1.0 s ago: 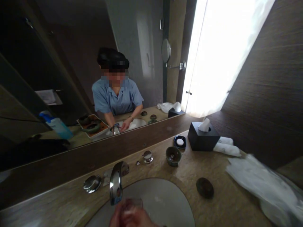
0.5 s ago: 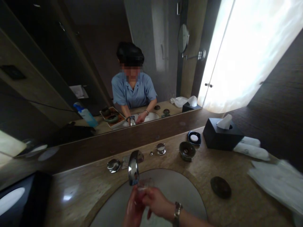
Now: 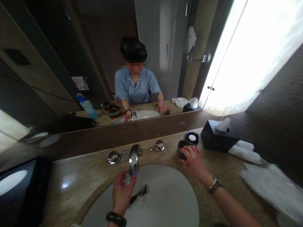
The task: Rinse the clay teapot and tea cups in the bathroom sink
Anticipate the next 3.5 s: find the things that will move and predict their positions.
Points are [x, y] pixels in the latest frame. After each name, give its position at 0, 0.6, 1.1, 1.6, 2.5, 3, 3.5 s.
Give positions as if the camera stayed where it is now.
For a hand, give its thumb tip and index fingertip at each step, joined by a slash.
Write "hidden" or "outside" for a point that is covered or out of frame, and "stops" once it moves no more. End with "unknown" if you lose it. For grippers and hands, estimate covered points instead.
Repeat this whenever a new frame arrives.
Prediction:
small clear glass cup: [125, 180] [73, 203] outside [73, 182] [67, 187] stops
dark round clay tea cup: [183, 148] [141, 180] [141, 186] [138, 184] [138, 189] [139, 180] [125, 187]
left hand: [133, 179]/[125, 176] [92, 194]/[82, 189] outside/[94, 226] [84, 173]/[74, 174] [134, 181]/[134, 179] [139, 176]/[141, 174] [121, 181]/[120, 178]
right hand: [178, 163]/[175, 156] [147, 179]/[147, 178] [144, 184]/[145, 183] [143, 181]/[142, 180] [143, 184]/[140, 182] [140, 181]/[137, 179] [130, 186]/[135, 188]

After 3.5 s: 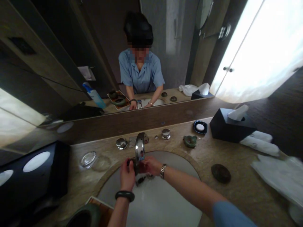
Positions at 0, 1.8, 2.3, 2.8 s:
dark round clay tea cup: [135, 166] hidden [146, 198] hidden

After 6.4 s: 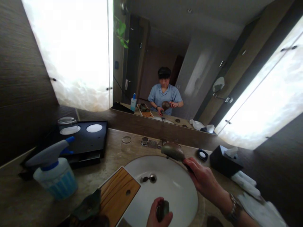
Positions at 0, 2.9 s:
dark round clay tea cup: [163, 210] [198, 217]
green clay teapot with side handle: [173, 151] [120, 178]
left hand: [169, 211]/[162, 201] [100, 187]/[96, 181]
right hand: [191, 170]/[183, 162] [198, 226]/[195, 203]

